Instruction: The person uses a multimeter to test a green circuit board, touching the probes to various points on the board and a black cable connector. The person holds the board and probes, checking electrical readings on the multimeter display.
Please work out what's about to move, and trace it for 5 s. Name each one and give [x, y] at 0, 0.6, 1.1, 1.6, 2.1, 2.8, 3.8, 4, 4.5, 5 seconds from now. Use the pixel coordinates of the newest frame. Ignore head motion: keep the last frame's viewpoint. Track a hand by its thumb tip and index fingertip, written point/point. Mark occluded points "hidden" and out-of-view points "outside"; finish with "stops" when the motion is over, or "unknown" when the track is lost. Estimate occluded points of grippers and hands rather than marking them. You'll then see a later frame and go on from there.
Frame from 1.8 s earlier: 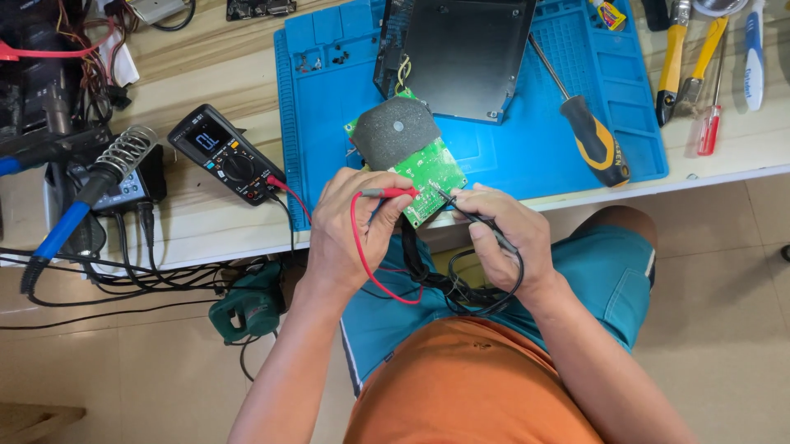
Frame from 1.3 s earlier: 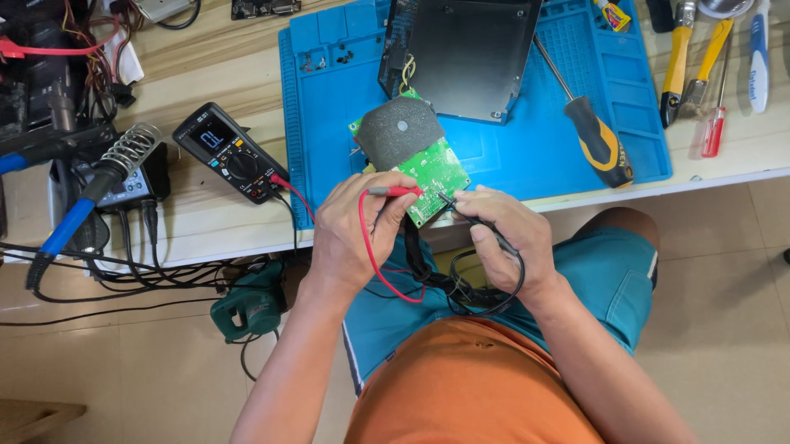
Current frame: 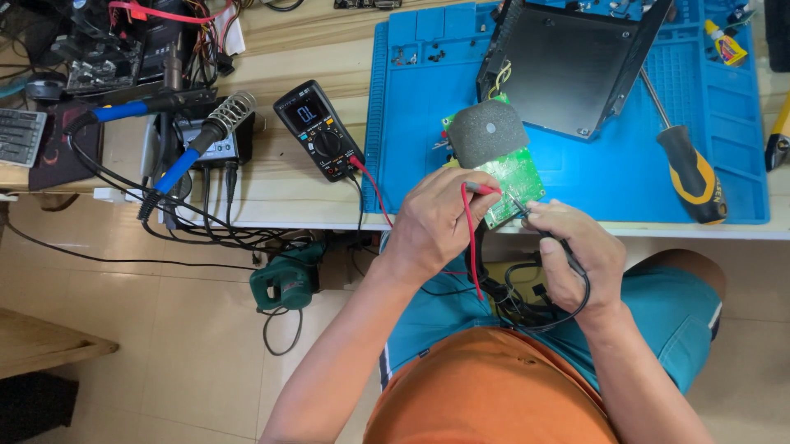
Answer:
red multimeter probe: [481, 189] [483, 188] [483, 188] [483, 186] [483, 186] [482, 187] [483, 186] [490, 185] [465, 187] [453, 239]
black multimeter probe: [546, 233] [546, 234] [545, 234] [545, 235] [546, 235] [545, 235] [557, 238] [562, 236] [562, 238] [570, 230]
left hand: [498, 195]/[500, 185] [498, 196]/[500, 186] [497, 194]/[500, 187] [497, 194]/[499, 189] [497, 194]/[499, 189] [498, 194]/[499, 189] [504, 193]/[506, 185] [508, 190]/[506, 179] [491, 188]/[494, 181] [473, 238]/[471, 229]
right hand: [544, 239]/[530, 221] [542, 240]/[531, 222] [541, 240]/[529, 221] [542, 240]/[530, 221] [541, 240]/[530, 221] [539, 240]/[530, 222] [550, 240]/[536, 220] [556, 242]/[540, 221] [560, 246]/[543, 226] [567, 240]/[547, 215]

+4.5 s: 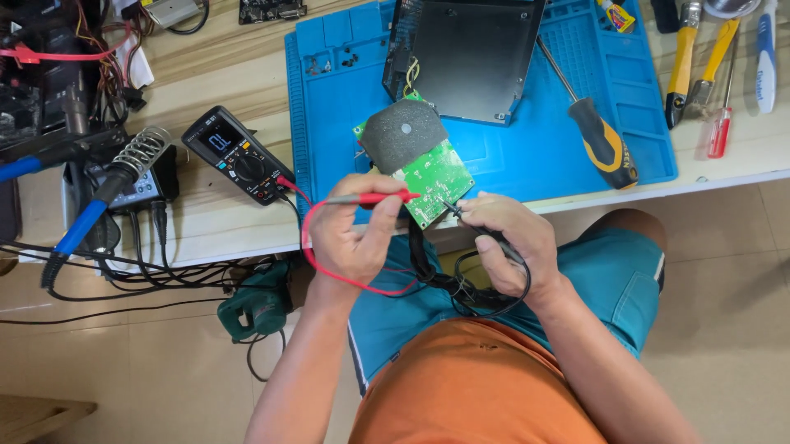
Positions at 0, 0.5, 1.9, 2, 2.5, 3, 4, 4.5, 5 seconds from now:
red multimeter probe: [374, 199] [377, 250] [399, 167] [399, 166] [397, 166] [397, 170] stops
left hand: [399, 195]/[402, 188] [396, 246]/[394, 237] [412, 177]/[411, 166] [411, 176]/[410, 166] [410, 175]/[410, 165] [408, 176]/[408, 169] [409, 181]/[410, 170] stops
right hand: [480, 239]/[464, 221] [484, 233]/[465, 211] [465, 235]/[458, 218] stops

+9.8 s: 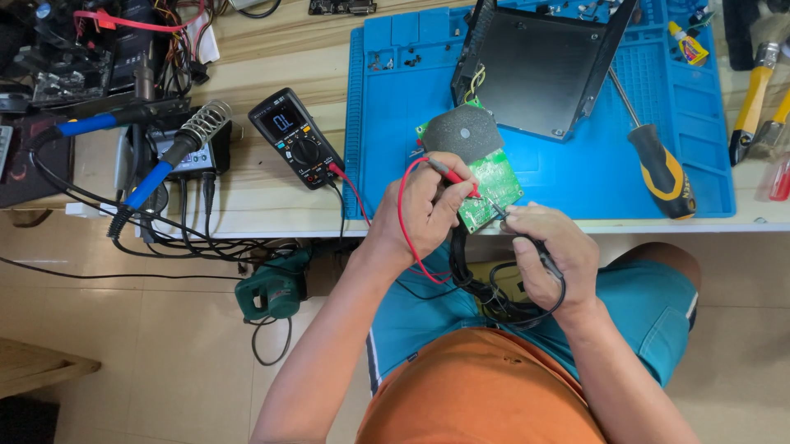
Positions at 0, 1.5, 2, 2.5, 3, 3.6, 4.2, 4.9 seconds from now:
red multimeter probe: [453, 176] [406, 232] [396, 243] [404, 221] [409, 195] [438, 299] [457, 309] [454, 326]
black multimeter probe: [528, 238] [530, 235] [514, 238] [513, 242] [514, 234] [535, 308] [503, 345] [500, 358]
left hand: [470, 184]/[470, 172] [420, 231]/[424, 229] [418, 243]/[411, 235] [434, 224]/[427, 212] [436, 191]/[431, 185] [461, 290]/[464, 277] [467, 318]/[481, 299] [467, 339]/[471, 289]
right hand: [515, 238]/[508, 222] [519, 241]/[509, 209] [497, 237]/[499, 214] [500, 237]/[497, 214] [503, 233]/[493, 209] [518, 300]/[508, 284] [475, 334]/[471, 316] [460, 332]/[461, 321]

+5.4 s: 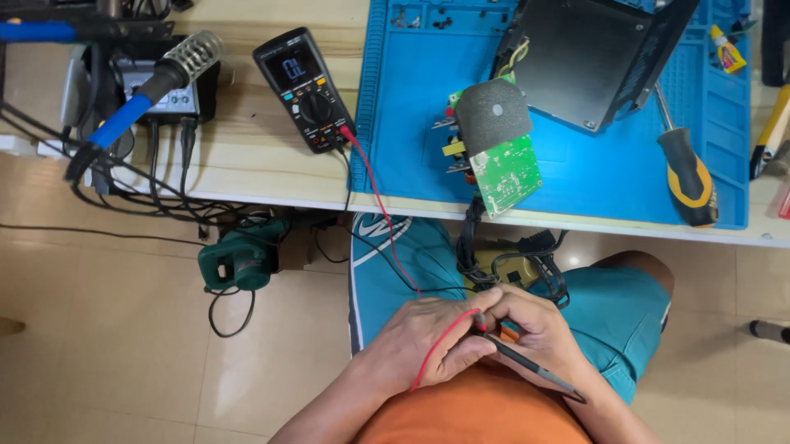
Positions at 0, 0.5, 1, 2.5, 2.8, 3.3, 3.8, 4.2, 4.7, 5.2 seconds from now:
red multimeter probe: [480, 322] [568, 312] [528, 332] [552, 204] [552, 206] [558, 207] [564, 208] [593, 213] [602, 223] [577, 231]
black multimeter probe: [525, 361] [475, 348] [424, 332] [457, 232] [458, 230] [451, 225] [452, 225] [438, 237] [469, 223] [449, 210]
left hand: [492, 347]/[498, 289] [452, 349]/[465, 335] [409, 335]/[408, 320] [489, 205]/[478, 182] [487, 197]/[481, 184] [477, 192]/[477, 184] [480, 194]/[479, 188] [461, 217]/[474, 220] [494, 204]/[495, 190] [485, 202]/[482, 190]
right hand: [480, 340]/[483, 330] [560, 322]/[564, 310] [521, 355]/[513, 332] [506, 204]/[524, 177] [514, 205]/[529, 183] [525, 200]/[532, 183] [536, 196]/[536, 182] [578, 203]/[573, 170] [573, 209]/[572, 186] [548, 216]/[540, 200]

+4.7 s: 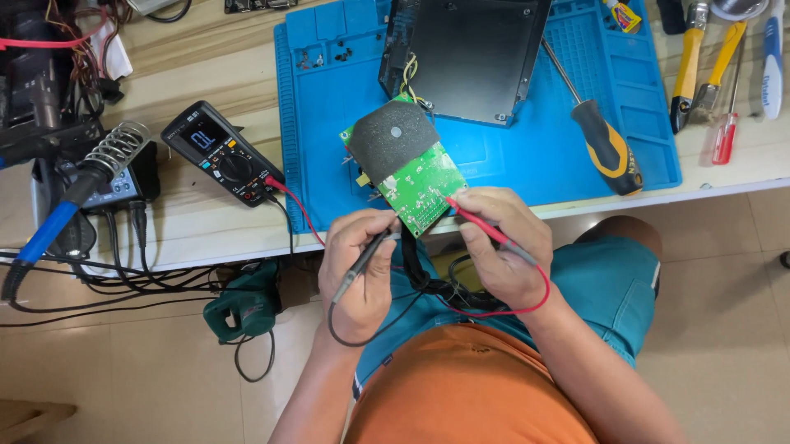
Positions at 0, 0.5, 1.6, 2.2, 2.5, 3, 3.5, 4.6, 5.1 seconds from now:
red multimeter probe: [491, 231] [466, 246] [459, 241] [457, 242] [456, 242] [457, 242] [457, 243] [476, 235] [479, 234]
black multimeter probe: [364, 260] [347, 250] [344, 238] [344, 237] [345, 237] [345, 237] [343, 237] [368, 232] [375, 224]
left hand: [381, 238]/[384, 223] [379, 235]/[377, 224] [368, 227]/[370, 222] [371, 226]/[373, 217] [372, 227]/[375, 218] [372, 227]/[373, 216] [372, 224]/[373, 215] [399, 219]/[395, 207] [405, 210]/[405, 199]
right hand: [460, 224]/[458, 201] [434, 238]/[428, 222] [426, 233]/[423, 222] [425, 235]/[422, 222] [424, 234]/[421, 221] [424, 233]/[421, 222] [425, 234]/[422, 222] [441, 226]/[441, 210] [445, 222]/[443, 209]

